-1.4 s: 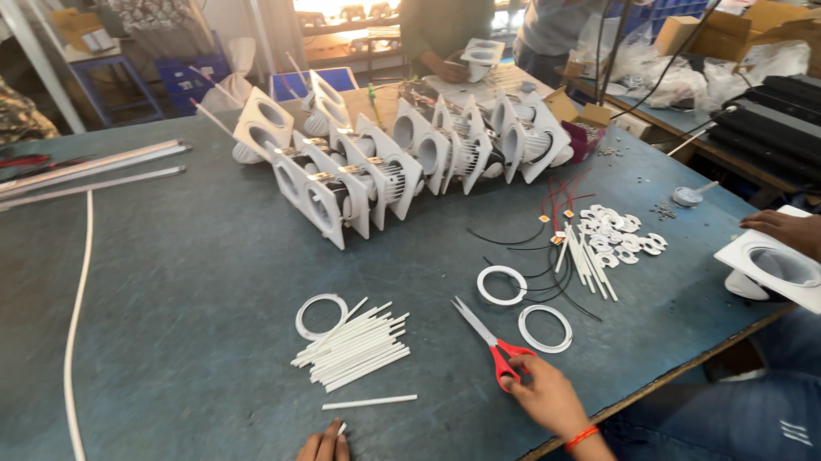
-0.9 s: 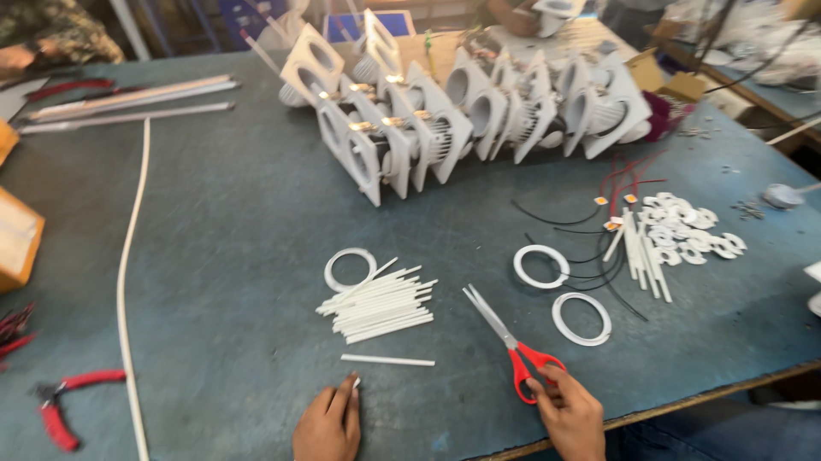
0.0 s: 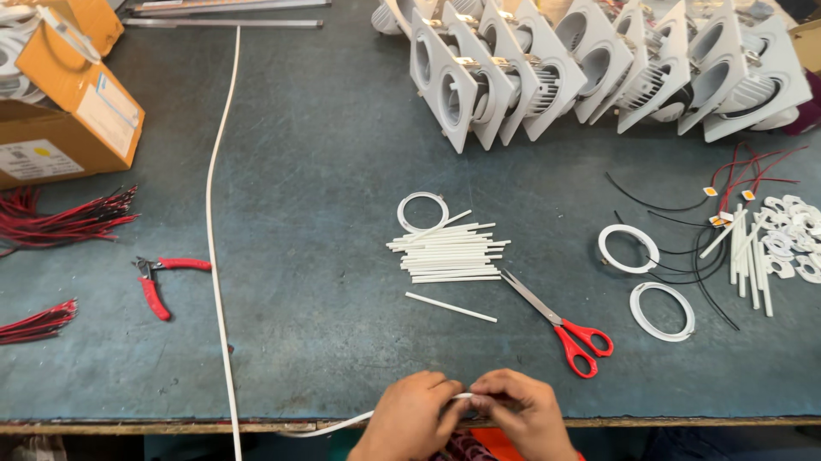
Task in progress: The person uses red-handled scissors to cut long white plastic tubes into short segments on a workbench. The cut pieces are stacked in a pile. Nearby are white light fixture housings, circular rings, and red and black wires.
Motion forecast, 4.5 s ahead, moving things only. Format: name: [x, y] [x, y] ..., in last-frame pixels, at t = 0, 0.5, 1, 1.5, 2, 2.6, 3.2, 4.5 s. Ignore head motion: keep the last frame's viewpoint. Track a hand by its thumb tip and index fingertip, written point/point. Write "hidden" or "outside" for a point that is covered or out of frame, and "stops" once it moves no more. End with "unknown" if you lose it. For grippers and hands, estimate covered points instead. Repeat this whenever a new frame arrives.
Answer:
red-handled scissors: [559, 324] [559, 324] [559, 324] [559, 324] [558, 322] [559, 323] [559, 323] [600, 378]
long white plastic tube: [366, 416] [278, 330] [285, 343] [267, 364] [271, 367] [273, 367] [288, 353] [298, 355]
short white tube segment: [450, 307] [450, 307] [450, 307] [443, 325] [452, 320] [455, 322] [456, 299] [458, 296]
left hand: [463, 407]/[460, 393] [374, 319]/[372, 311] [370, 318]/[369, 309] [402, 335]/[398, 320] [409, 334]/[405, 328] [405, 337]/[403, 328] [411, 313]/[408, 307] [414, 318]/[412, 308]
right hand: [479, 400]/[478, 390] [502, 352]/[505, 338] [482, 348]/[490, 314] [491, 326]/[483, 318] [569, 326]/[571, 313] [503, 337]/[505, 317] [495, 297]/[498, 289] [609, 419]/[606, 415]

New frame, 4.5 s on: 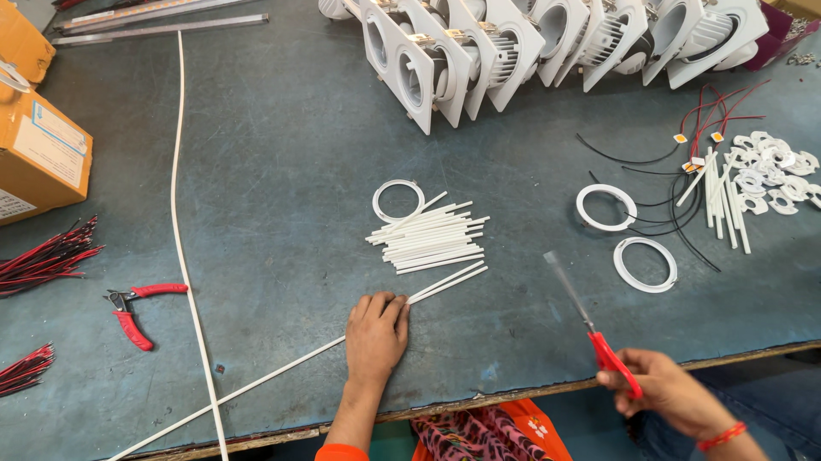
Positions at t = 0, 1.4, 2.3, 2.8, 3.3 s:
red-handled scissors: [595, 337] [465, 378] [448, 366] [452, 360] [450, 352]
long white plastic tube: [295, 362] [293, 364] [293, 366] [300, 365] [272, 379]
right hand: [609, 375]/[606, 371] [476, 401]/[486, 424] [458, 388]/[473, 414] [454, 400]/[473, 410] [458, 386]/[472, 399]

